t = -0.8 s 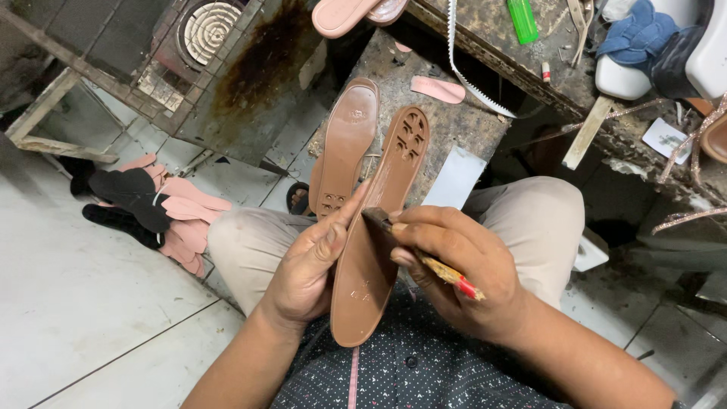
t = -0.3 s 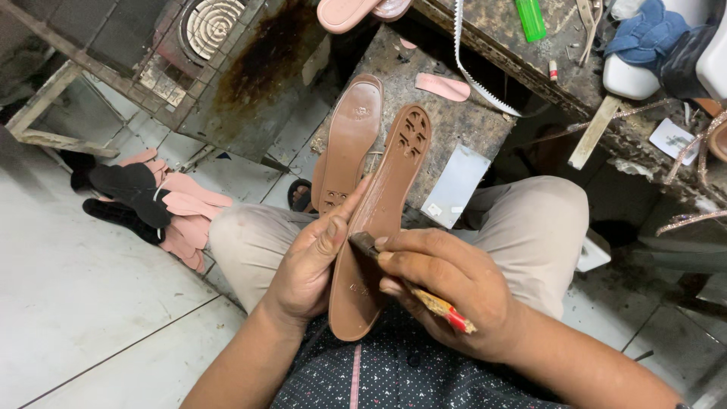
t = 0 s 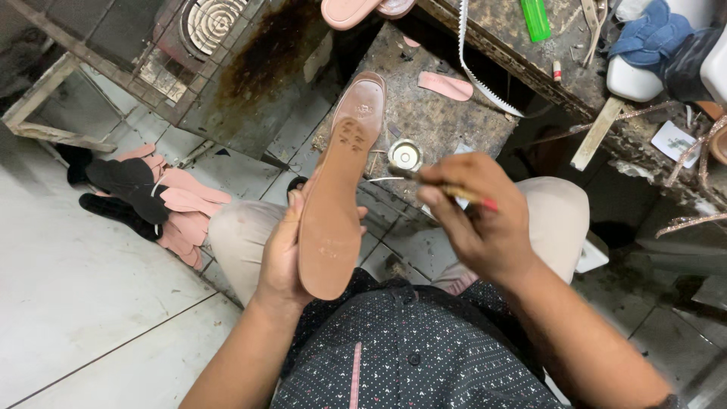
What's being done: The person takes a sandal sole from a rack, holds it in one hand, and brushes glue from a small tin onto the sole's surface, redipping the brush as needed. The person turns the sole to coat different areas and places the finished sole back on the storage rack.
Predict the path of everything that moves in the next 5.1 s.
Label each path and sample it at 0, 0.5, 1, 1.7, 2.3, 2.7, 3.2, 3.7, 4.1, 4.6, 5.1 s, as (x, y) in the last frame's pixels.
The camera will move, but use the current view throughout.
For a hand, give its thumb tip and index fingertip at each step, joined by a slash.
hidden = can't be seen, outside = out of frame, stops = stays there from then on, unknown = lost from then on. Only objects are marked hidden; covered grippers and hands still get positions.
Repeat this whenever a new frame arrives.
brown sandal sole: (335, 207) (329, 211) (325, 185) (388, 182) (395, 185) (392, 186) (396, 186) (391, 189) (388, 186) (394, 192) (395, 195)
wooden glue brush with red band: (445, 189) (430, 155) (439, 155) (432, 239) (445, 220) (428, 242) (436, 234) (418, 261) (406, 275) (427, 266) (426, 255)
left hand: (296, 196)/(333, 169) (293, 223)/(320, 186) (271, 210)/(303, 172) (319, 214)/(359, 169) (324, 227)/(365, 183) (323, 225)/(365, 181) (326, 223)/(366, 181) (327, 220)/(366, 178) (323, 216)/(364, 174) (315, 206)/(366, 175) (320, 212)/(371, 181)
right hand: (419, 201)/(421, 179) (412, 158)/(419, 152) (425, 158)/(430, 151) (407, 241)/(421, 208) (406, 225)/(425, 195) (389, 244)/(409, 210) (396, 236)/(420, 204) (380, 260)/(397, 223) (367, 276)/(387, 240) (394, 264)/(396, 235) (400, 255)/(401, 226)

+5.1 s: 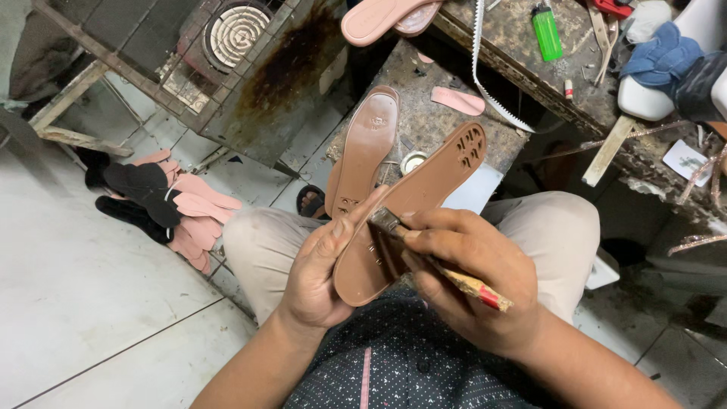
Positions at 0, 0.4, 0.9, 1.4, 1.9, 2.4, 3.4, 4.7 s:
brown sandal sole: (409, 206) (402, 203) (390, 193) (401, 200) (403, 202) (392, 198) (317, 194) (368, 242)
wooden glue brush with red band: (441, 265) (423, 293) (424, 275) (420, 281) (420, 292) (407, 314) (433, 164) (501, 156)
left hand: (336, 220)/(385, 191) (337, 219)/(381, 187) (334, 216)/(374, 177) (333, 209)/(379, 176) (339, 209)/(385, 181) (325, 208)/(366, 177) (313, 237)/(257, 178) (325, 278)/(319, 197)
right hand: (414, 264)/(417, 235) (397, 276)/(404, 252) (392, 272)/(406, 249) (392, 272)/(398, 248) (393, 287)/(395, 256) (385, 303)/(383, 281) (420, 168)/(428, 161) (484, 168)/(478, 156)

